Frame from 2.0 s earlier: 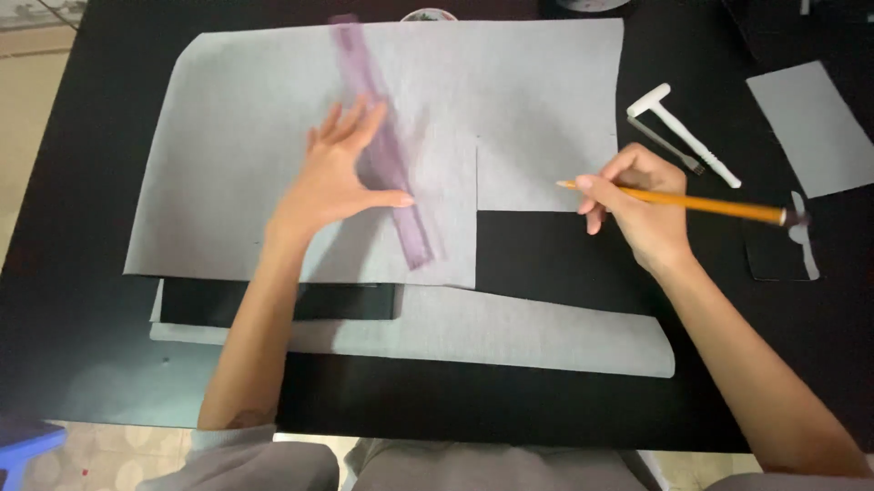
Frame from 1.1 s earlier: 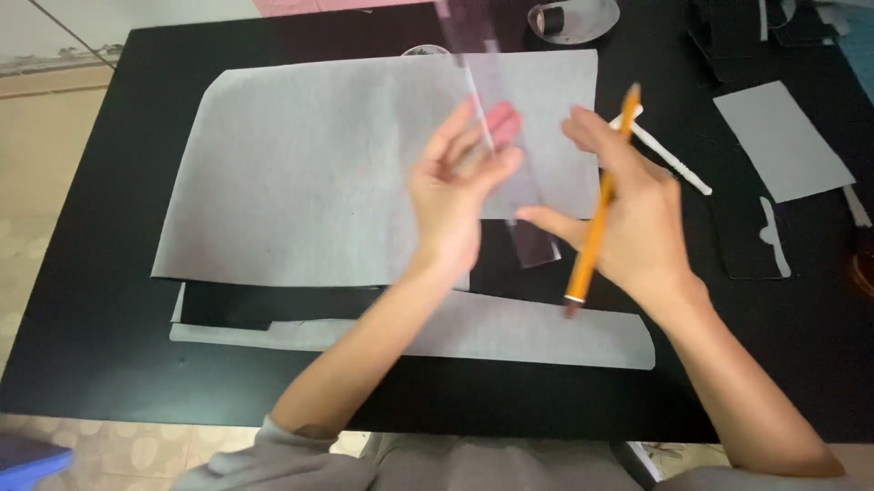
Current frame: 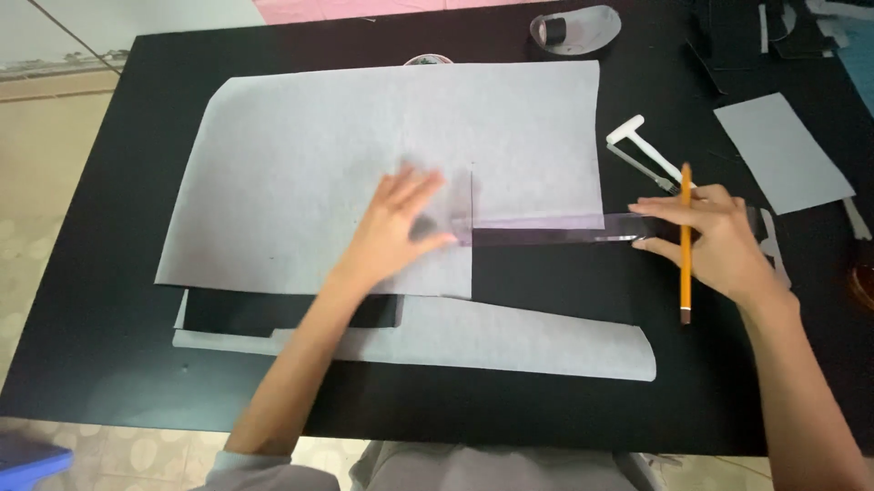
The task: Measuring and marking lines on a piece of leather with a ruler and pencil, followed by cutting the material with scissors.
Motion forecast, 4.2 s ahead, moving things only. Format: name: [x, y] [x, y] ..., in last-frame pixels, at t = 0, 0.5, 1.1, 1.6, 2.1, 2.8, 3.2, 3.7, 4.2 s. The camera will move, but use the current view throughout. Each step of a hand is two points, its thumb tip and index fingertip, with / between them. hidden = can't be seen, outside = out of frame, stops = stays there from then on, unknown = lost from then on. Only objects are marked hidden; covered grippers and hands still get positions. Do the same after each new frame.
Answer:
translucent purple ruler: [601, 228] [578, 206] [604, 170] [602, 182] stops
orange pencil: [686, 243] [662, 230] [668, 213] [548, 160] [550, 146] [549, 147] [548, 146] [551, 153] [639, 237]
left hand: [452, 239]/[443, 180] [474, 253]/[472, 220] [447, 220]/[448, 191] [452, 214]/[457, 187] [451, 211]/[455, 179] [454, 212]/[458, 178] [453, 212]/[459, 178] [454, 212]/[460, 177] [476, 242]/[484, 211]
right hand: [647, 252]/[634, 207] [619, 227]/[621, 196] [631, 203]/[655, 195] [489, 155]/[498, 148] [497, 147]/[509, 153] [493, 151]/[504, 155] [489, 150]/[504, 154] [491, 171]/[507, 173] [605, 203]/[624, 204]

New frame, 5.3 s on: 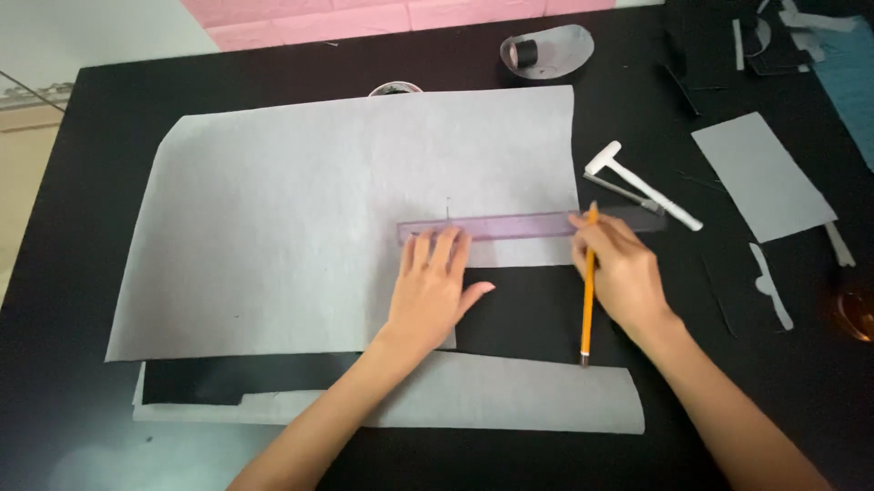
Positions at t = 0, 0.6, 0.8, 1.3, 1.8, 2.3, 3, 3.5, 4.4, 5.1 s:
translucent purple ruler: [533, 225] [557, 206] [556, 207] [556, 206] [557, 206] [559, 206] [557, 207] stops
orange pencil: [589, 284] [610, 257] [612, 259] [619, 248] [624, 250] [625, 249] [622, 249] [623, 249] [621, 245] [624, 241]
left hand: [487, 287]/[466, 237] [509, 278]/[482, 216] [509, 277]/[483, 214] [508, 283]/[484, 216] [510, 284]/[486, 216] [511, 283]/[485, 215] [514, 287]/[487, 215] [515, 287]/[487, 216] [421, 223]/[442, 179] [419, 236]/[443, 206]
right hand: [578, 239]/[576, 245] [604, 222]/[603, 198] [602, 224]/[611, 217] [603, 216]/[616, 212] [604, 221]/[621, 214] [605, 220]/[621, 214] [605, 219]/[619, 215] [606, 219]/[620, 214] [603, 216]/[617, 209] [604, 216]/[622, 206]

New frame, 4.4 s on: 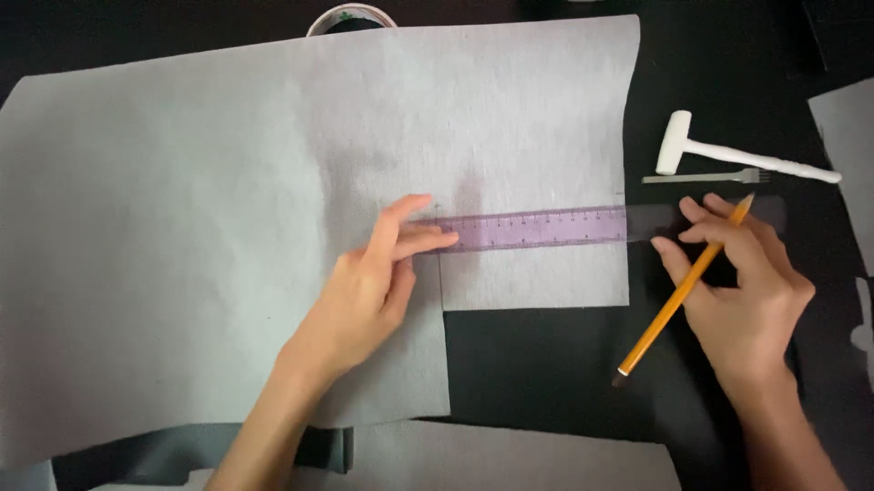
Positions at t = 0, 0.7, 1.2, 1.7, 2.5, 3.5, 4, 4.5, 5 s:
left hand: [400, 267]/[428, 202] [398, 282]/[431, 241] [403, 290]/[434, 273] [396, 293]/[439, 276] [448, 298]/[489, 243] [470, 296]/[502, 248] stops

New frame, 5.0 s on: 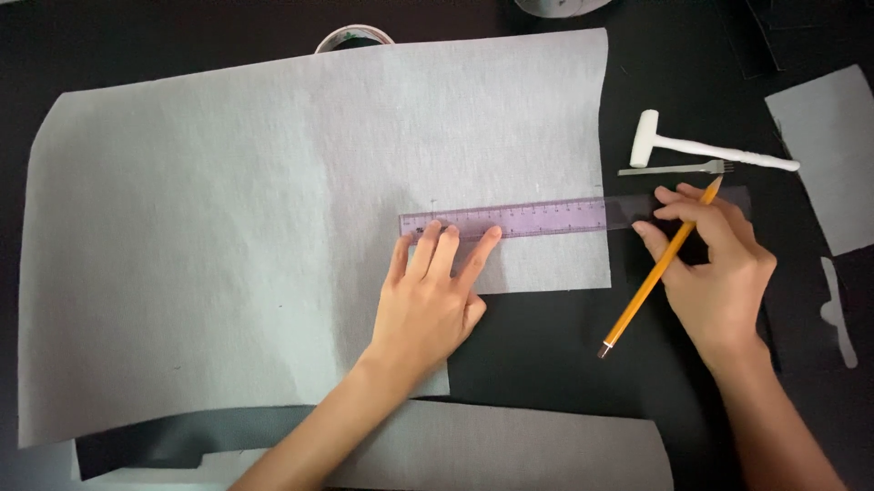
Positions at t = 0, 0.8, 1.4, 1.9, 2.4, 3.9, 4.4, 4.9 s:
orange pencil: [661, 266] [658, 265] [658, 265] [738, 254] [770, 228] [635, 192] [533, 176] [534, 199]
left hand: [463, 278]/[495, 230] [409, 267]/[460, 201] [427, 262]/[478, 231] [434, 270]/[477, 229] [431, 273]/[478, 226] [442, 271]/[477, 228] [457, 274]/[475, 235] [455, 271]/[475, 232]
right hand: [638, 227]/[662, 215] [635, 228]/[663, 216] [635, 229]/[661, 216] [654, 179]/[634, 167] [661, 143]/[636, 141] [522, 185]/[526, 167] [444, 185]/[470, 198] [449, 188]/[480, 209]

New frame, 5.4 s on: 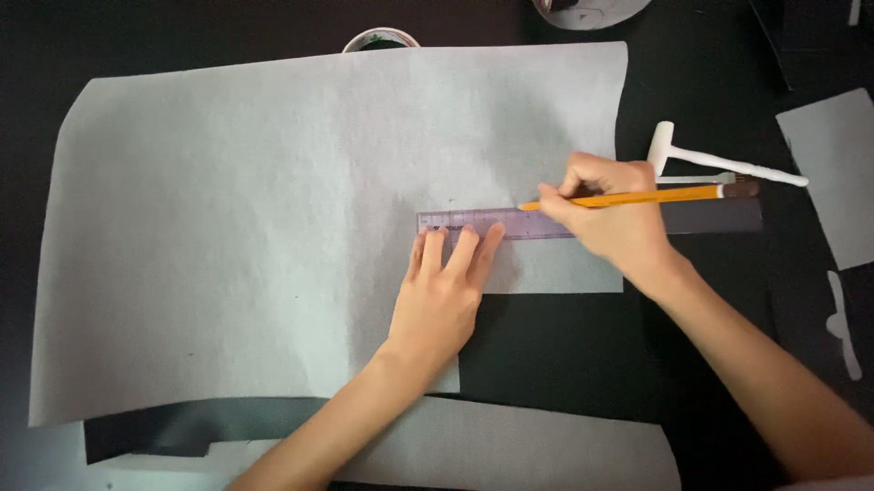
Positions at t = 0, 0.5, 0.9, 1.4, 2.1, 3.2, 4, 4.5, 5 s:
translucent purple ruler: [584, 221] [595, 222] [599, 220] [599, 219] [616, 364] [595, 350] outside outside outside
orange pencil: [638, 198] [741, 198] [798, 203] [815, 206] [769, 429] [738, 483] outside outside outside
large grey leather sheet: [336, 221] [336, 221] [336, 221] [336, 221] [336, 221] [336, 221] [336, 221] [315, 220] [316, 239]
left hand: [469, 273]/[491, 237] [449, 270]/[496, 228] [449, 270]/[496, 228] [445, 267]/[496, 227] [457, 353]/[487, 337] [383, 411]/[419, 399] [358, 442]/[406, 416] [388, 395]/[426, 370] [379, 404]/[403, 412]
right hand: [532, 187]/[563, 211] [615, 184]/[646, 214] [651, 181]/[674, 210] [661, 180]/[685, 210] [667, 306]/[703, 321] [662, 340]/[678, 323] outside unknown

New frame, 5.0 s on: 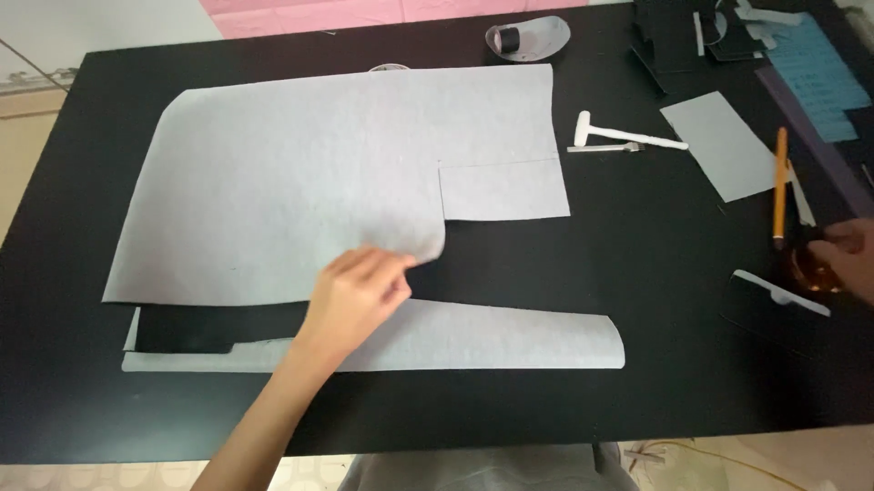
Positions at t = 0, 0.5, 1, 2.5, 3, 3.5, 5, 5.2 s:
orange-handled scissors: [810, 233] [815, 238] [643, 267] [422, 211] [422, 210] [426, 215] [422, 208] [422, 208]
left hand: [386, 265]/[405, 266] [393, 289]/[416, 281] [402, 278]/[420, 271] [414, 273]/[425, 249] stops
right hand: [807, 239]/[829, 226] [808, 248]/[829, 239] [696, 319]/[652, 294] [435, 249]/[442, 279] [435, 253]/[450, 282] [436, 254]/[442, 272] [432, 251]/[447, 280] [431, 251]/[449, 279]

